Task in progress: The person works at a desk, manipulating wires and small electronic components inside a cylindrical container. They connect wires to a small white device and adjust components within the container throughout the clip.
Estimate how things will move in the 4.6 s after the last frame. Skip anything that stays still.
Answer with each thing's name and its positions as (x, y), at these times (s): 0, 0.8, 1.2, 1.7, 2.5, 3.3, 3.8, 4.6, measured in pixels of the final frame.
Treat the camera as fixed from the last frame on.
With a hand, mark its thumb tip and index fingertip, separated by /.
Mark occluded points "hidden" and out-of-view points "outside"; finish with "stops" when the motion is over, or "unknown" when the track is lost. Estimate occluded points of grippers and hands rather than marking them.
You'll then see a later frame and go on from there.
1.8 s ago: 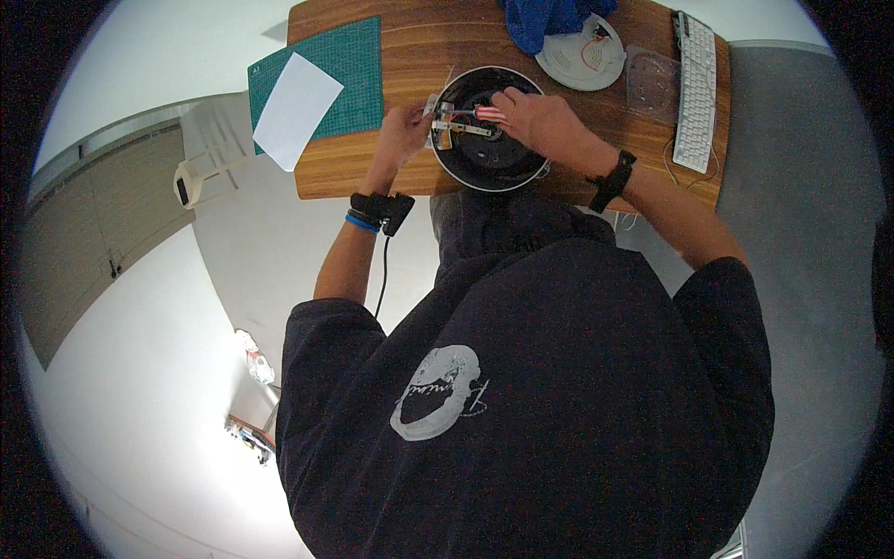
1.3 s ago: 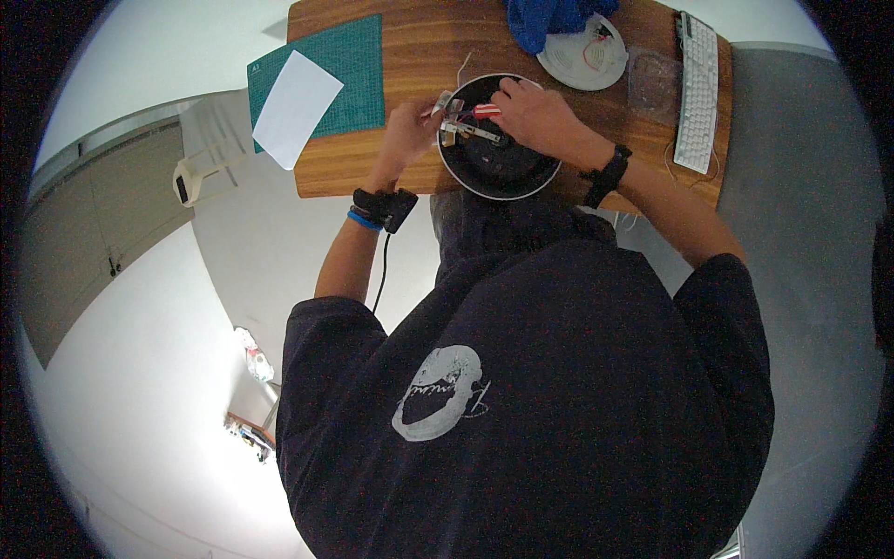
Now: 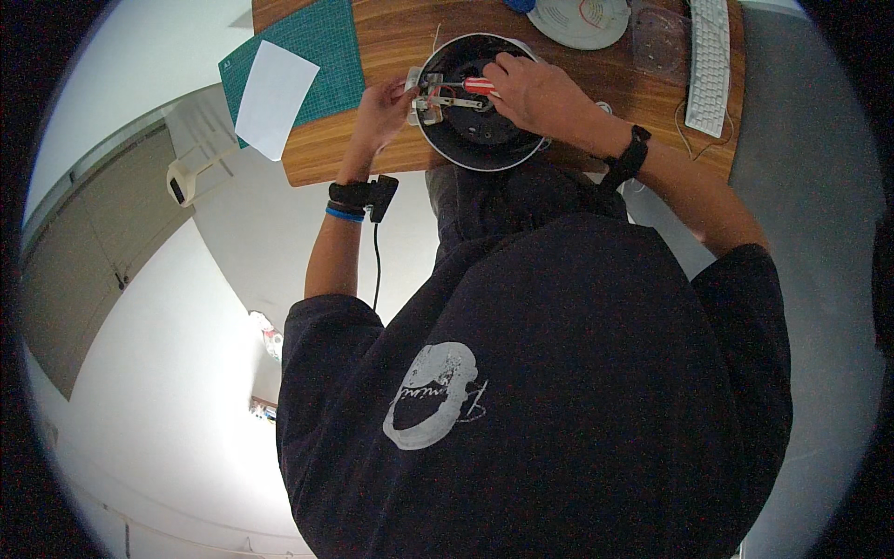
right hand: (493, 91)/(494, 75) (498, 100)/(491, 75) (500, 100)/(492, 75) (501, 96)/(494, 75) (498, 85)/(492, 62) (495, 77)/(494, 49) (496, 80)/(494, 51) (505, 96)/(499, 64)

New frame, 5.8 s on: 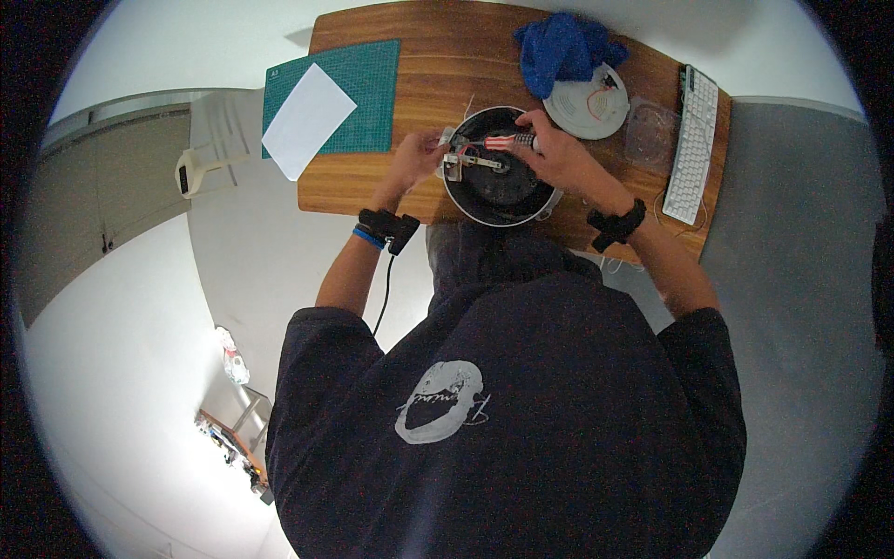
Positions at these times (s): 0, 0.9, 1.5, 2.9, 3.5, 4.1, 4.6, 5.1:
round rice cooker body with black interior: (501, 166) (506, 173) (506, 176) (479, 152) (474, 149) (471, 144) (491, 163) (501, 159)
screwdriver with red striped handle: (503, 143) (513, 151) (522, 141) (545, 141) stops
left hand: (447, 147)/(451, 139) (452, 148)/(457, 139) (453, 143)/(456, 136) (425, 121)/(429, 113) (426, 116)/(434, 113) (423, 143)/(421, 114) (446, 148)/(448, 121) (449, 150)/(454, 127)
right hand: (514, 147)/(523, 124) (519, 163)/(526, 139) (526, 150)/(530, 130) (560, 153)/(551, 134) (636, 153)/(641, 154) (631, 133)/(635, 136) (590, 117)/(588, 108) (507, 173)/(505, 168)

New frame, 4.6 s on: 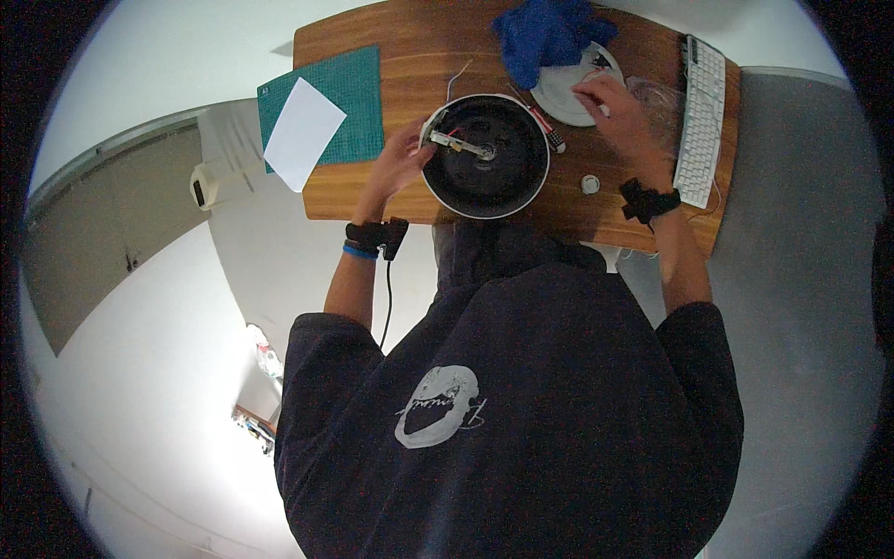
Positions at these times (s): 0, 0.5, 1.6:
round rice cooker body with black interior: (485, 157) (496, 151) (513, 140)
left hand: (437, 147)/(437, 118) (441, 148)/(444, 123) (456, 150)/(470, 141)
right hand: (580, 100)/(578, 91) (499, 167)/(497, 162) (505, 188)/(503, 182)

